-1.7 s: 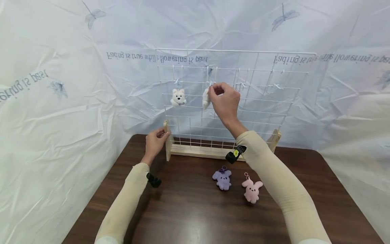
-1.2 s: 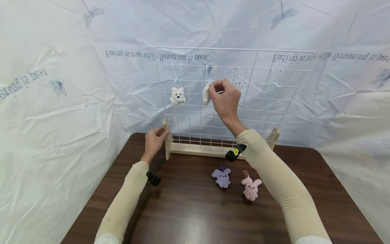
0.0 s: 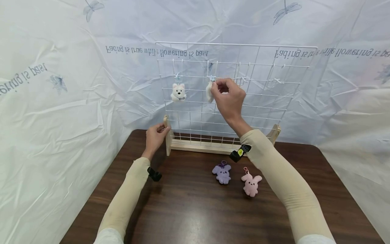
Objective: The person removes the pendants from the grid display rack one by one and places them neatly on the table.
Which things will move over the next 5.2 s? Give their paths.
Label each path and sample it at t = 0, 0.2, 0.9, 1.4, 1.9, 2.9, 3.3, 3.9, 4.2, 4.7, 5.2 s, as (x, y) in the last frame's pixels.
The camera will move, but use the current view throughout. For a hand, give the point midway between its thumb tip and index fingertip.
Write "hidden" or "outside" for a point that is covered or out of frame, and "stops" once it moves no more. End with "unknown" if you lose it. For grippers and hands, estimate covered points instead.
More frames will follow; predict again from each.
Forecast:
white plush bear pendant: (210, 93) (209, 95) (210, 99) (210, 111) (210, 128) (207, 153) (204, 163) (201, 174) (200, 176) (199, 175) (198, 172)
right hand: (217, 82) (217, 84) (219, 88) (220, 101) (217, 117) (211, 145) (208, 155) (203, 167) (202, 168) (202, 168) (199, 165)

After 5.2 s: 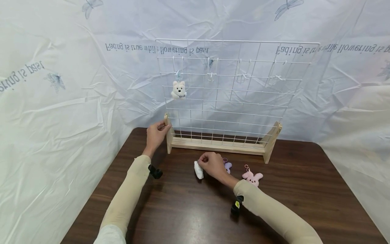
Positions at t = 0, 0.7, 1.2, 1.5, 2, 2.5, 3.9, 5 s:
right hand: (200, 163) (199, 162) (200, 160) (200, 155) (199, 133) (192, 112) (179, 78) (178, 78)

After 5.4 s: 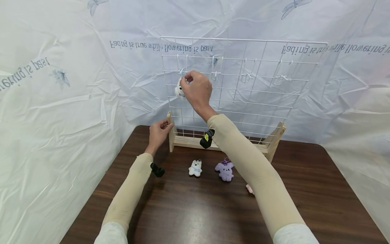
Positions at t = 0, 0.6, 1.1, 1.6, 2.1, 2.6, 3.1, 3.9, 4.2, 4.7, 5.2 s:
white plush dog pendant: (180, 89) (181, 88) (180, 89) (179, 91) (179, 94) (182, 105) (182, 119) (181, 147) (179, 154) (177, 163) (178, 169)
right hand: (184, 76) (184, 75) (185, 77) (184, 78) (185, 82) (185, 94) (186, 109) (183, 138) (181, 146) (179, 156) (178, 161)

